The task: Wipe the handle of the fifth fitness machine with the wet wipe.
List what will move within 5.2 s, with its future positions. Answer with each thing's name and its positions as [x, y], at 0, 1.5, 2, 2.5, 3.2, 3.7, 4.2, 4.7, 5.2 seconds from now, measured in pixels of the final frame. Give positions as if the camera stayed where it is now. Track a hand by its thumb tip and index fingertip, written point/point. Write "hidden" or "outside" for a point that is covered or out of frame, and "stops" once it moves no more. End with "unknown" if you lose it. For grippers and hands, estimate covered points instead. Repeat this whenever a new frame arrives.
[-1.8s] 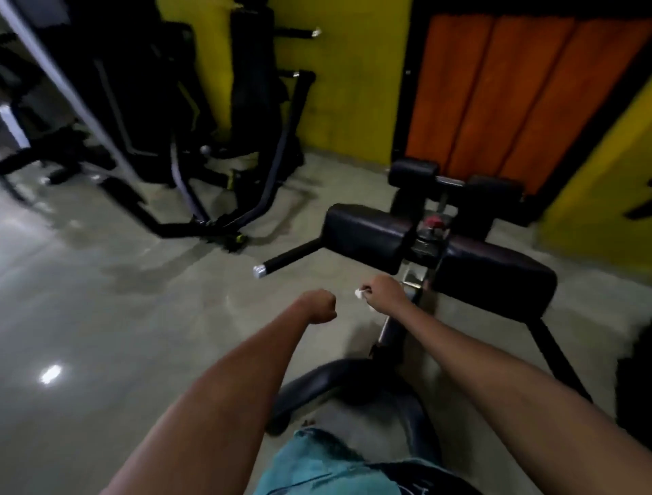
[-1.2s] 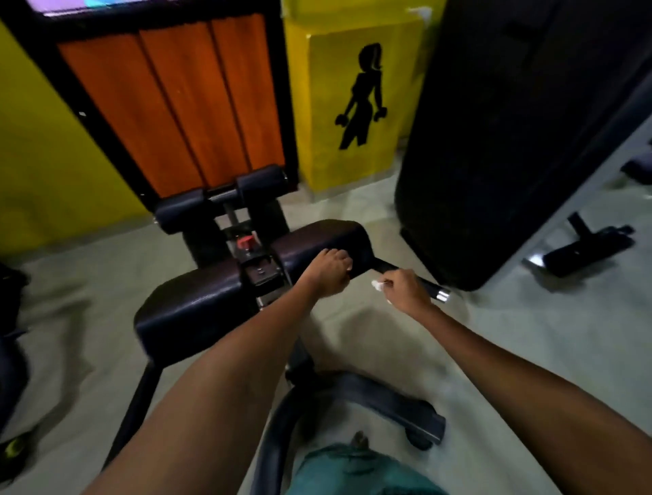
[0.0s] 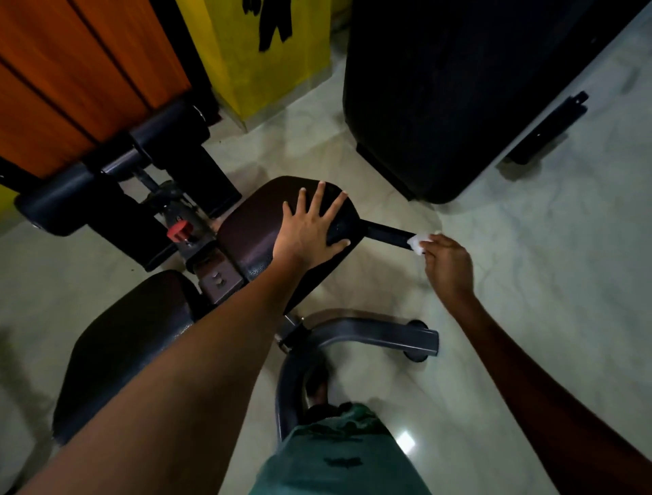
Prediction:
white wet wipe: [418, 243] [461, 252] [447, 246] [446, 252] [440, 253] [426, 248] [404, 244] [381, 238] [370, 240]
right hand: [429, 251]/[416, 246] [468, 252]/[466, 247] [455, 255]/[451, 245] [453, 254]/[447, 252] [460, 256]/[452, 247] [444, 253]/[434, 242] [420, 247]/[411, 238] [397, 247]/[383, 241] [379, 238]/[367, 232]

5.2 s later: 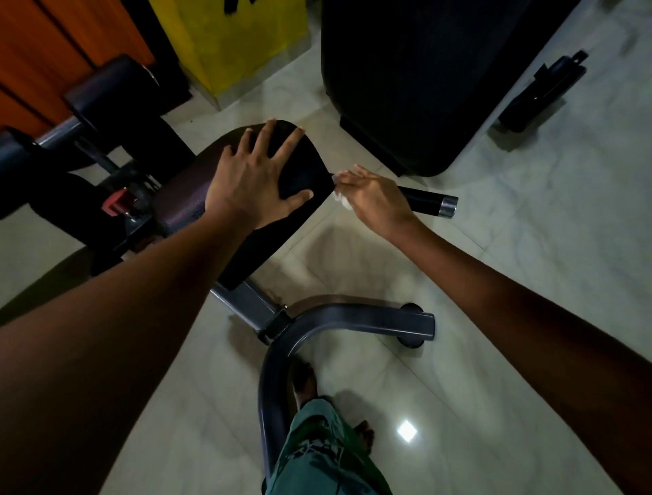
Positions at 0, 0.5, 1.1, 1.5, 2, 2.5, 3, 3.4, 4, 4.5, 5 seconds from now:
white wet wipe: [341, 196] [346, 190] [359, 189] [412, 199] [438, 202] [413, 248] [255, 453] outside outside outside outside
left hand: [311, 189]/[296, 121] [312, 188]/[297, 122] [312, 189]/[297, 122] [312, 190]/[297, 123] [307, 190]/[294, 125] [285, 280]/[275, 237] outside outside outside outside outside
right hand: [351, 192]/[338, 186] [347, 179]/[342, 173] [372, 183]/[368, 186] [426, 194]/[419, 199] [451, 198]/[446, 201] [422, 234]/[428, 220] [268, 439]/[264, 439] outside outside outside outside

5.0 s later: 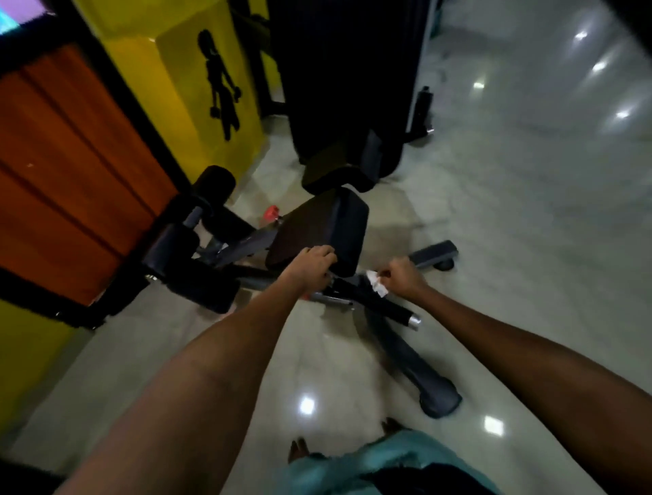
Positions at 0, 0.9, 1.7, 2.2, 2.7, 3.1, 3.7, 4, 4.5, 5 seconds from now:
white wet wipe: [377, 283] [365, 295] [345, 278] [340, 278] [351, 282] [352, 285] [350, 289] [361, 284] [372, 289] [367, 291]
left hand: [331, 274]/[336, 254] [345, 262]/[352, 251] [338, 261]/[347, 251] stops
right hand: [384, 281]/[384, 290] [375, 302]/[370, 306] [339, 285]/[340, 284] [333, 290]/[337, 282] [347, 285]/[352, 284] [352, 291]/[354, 287] [351, 304]/[352, 293] [359, 293]/[357, 292] [370, 302]/[369, 298] [364, 299]/[364, 297]

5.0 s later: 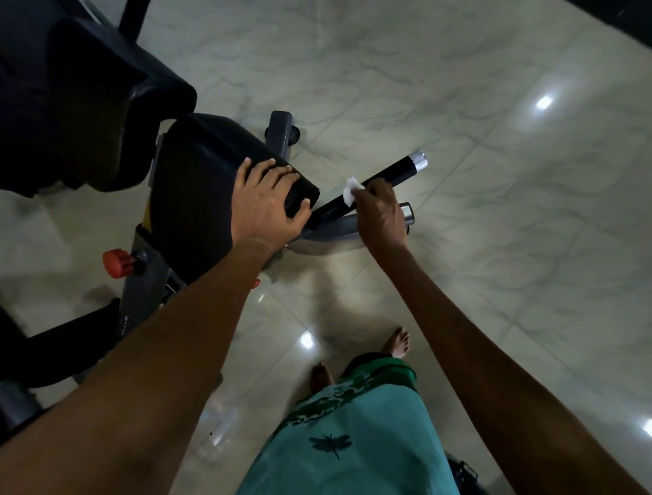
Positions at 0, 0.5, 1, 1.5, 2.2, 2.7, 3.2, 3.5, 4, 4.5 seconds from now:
white wet wipe: [351, 190] [384, 174] [377, 171] [409, 160] [424, 155] [429, 161] [429, 164] [390, 193] [388, 189] [401, 161]
right hand: [359, 201]/[356, 199] [395, 188]/[386, 178] [387, 177]/[382, 176] [423, 178]/[412, 173] [420, 150]/[422, 158] [428, 160]/[422, 165] [423, 179]/[422, 175] [397, 189]/[406, 186] [396, 190]/[404, 187] [405, 184]/[402, 167]

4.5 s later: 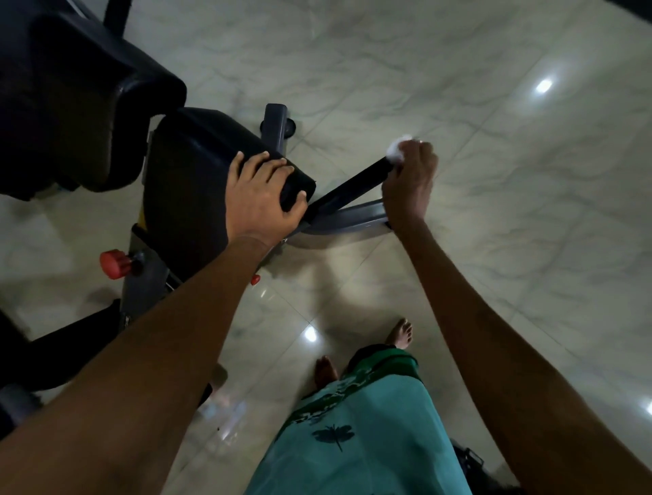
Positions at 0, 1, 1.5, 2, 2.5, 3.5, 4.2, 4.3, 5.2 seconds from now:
white wet wipe: [397, 149] [317, 207] [310, 236] [376, 180] [368, 189] [388, 173] [321, 204] [312, 212] [430, 240]
left hand: [299, 187]/[285, 170] [299, 188]/[283, 169] [300, 187]/[284, 169] [299, 187]/[284, 169] [300, 187]/[285, 169] [299, 187]/[284, 169] [299, 185]/[284, 169] [298, 184]/[284, 168] [359, 234]/[357, 206]
right hand: [402, 173]/[399, 156] [334, 216]/[326, 209] [320, 225]/[315, 227] [381, 189]/[379, 184] [377, 193]/[373, 191] [399, 182]/[393, 178] [327, 219]/[322, 205] [318, 222]/[311, 212] [425, 227]/[430, 232]

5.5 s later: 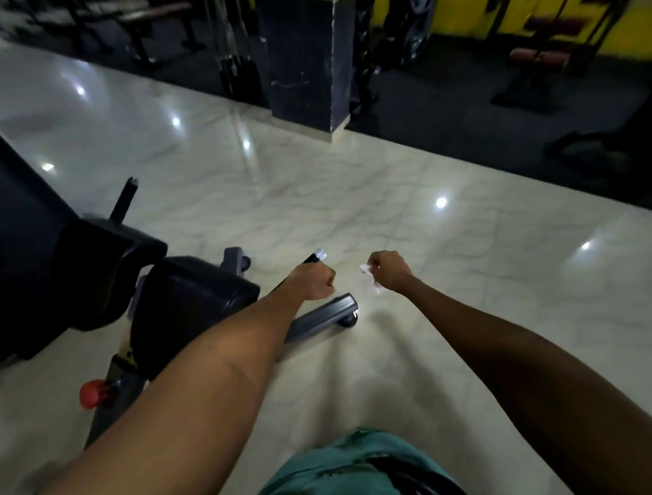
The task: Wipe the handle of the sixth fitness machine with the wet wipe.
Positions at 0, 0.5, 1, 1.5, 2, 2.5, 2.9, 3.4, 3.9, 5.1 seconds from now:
white wet wipe: [369, 275] [462, 244] [584, 278] outside outside outside outside outside hidden hidden
left hand: [330, 282]/[328, 281] [420, 249]/[416, 250] [529, 265]/[525, 263] [623, 330]/[620, 329] outside outside outside outside unknown
right hand: [368, 268]/[373, 274] [460, 241]/[467, 247] [585, 273]/[590, 285] outside outside outside outside outside unknown

